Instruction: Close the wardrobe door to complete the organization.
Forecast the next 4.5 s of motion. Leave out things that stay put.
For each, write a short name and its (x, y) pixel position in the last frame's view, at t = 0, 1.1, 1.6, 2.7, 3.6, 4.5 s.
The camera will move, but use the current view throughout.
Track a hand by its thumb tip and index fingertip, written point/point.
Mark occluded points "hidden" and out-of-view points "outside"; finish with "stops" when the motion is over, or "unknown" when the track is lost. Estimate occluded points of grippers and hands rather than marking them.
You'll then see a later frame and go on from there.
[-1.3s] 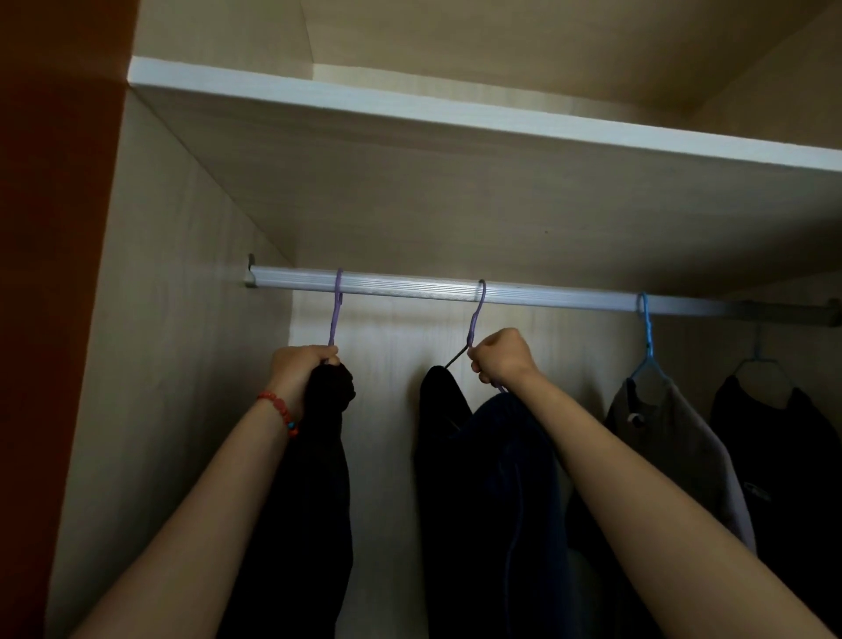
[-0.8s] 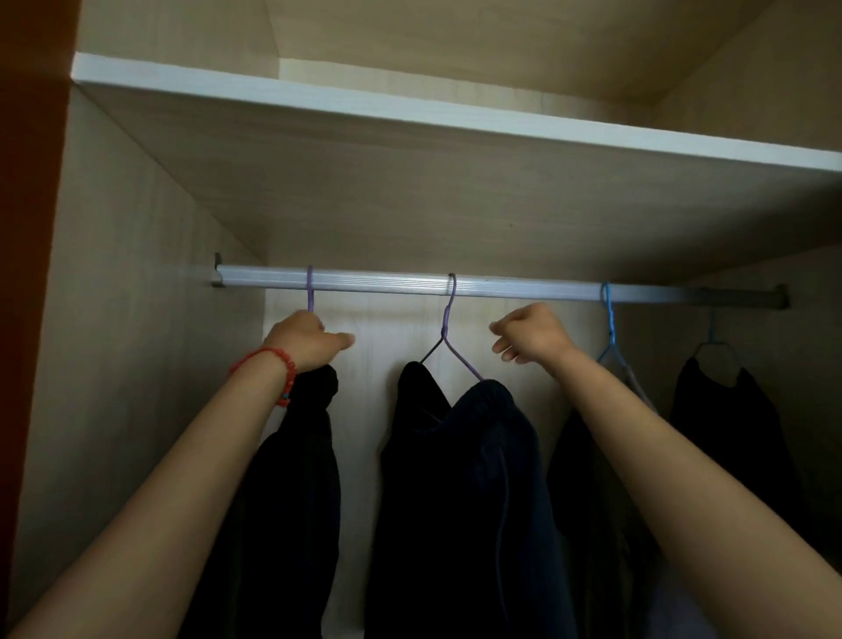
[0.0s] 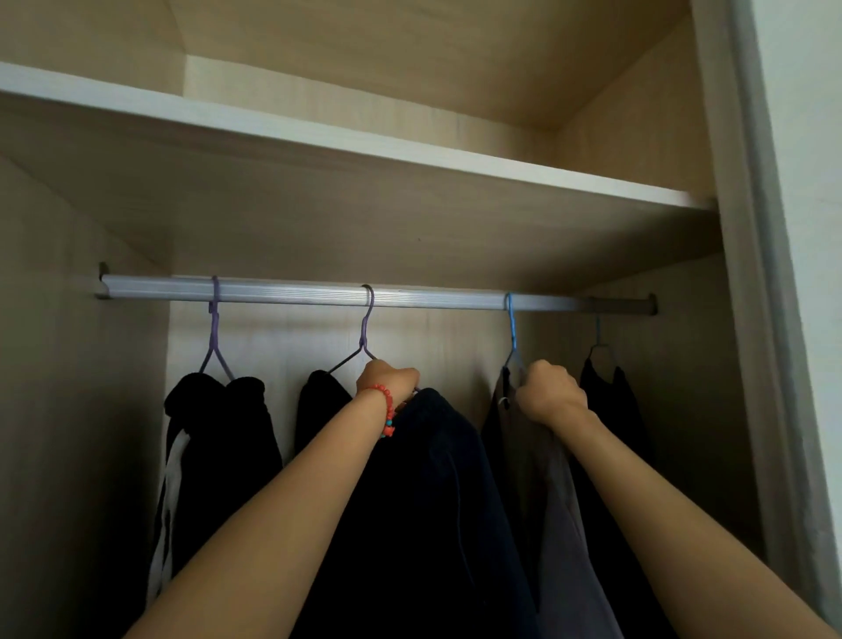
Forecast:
navy garment on purple hanger: (408, 498) (401, 501) (395, 508) (416, 542) outside hidden
gray-brown sweatshirt on blue hanger: (539, 501) (509, 501) (515, 511) (533, 525) (533, 525) hidden
white sliding wardrobe door: (805, 290) (805, 290) (805, 290) outside hidden hidden
left hand: (414, 386)/(409, 390) (387, 376)/(398, 384) (390, 378)/(402, 385) (418, 412)/(411, 405) (248, 432)/(274, 367) outside
right hand: (524, 388)/(533, 384) (511, 389)/(518, 406) (518, 391)/(528, 412) (780, 406)/(838, 378) (575, 434)/(652, 394) outside/(112, 435)

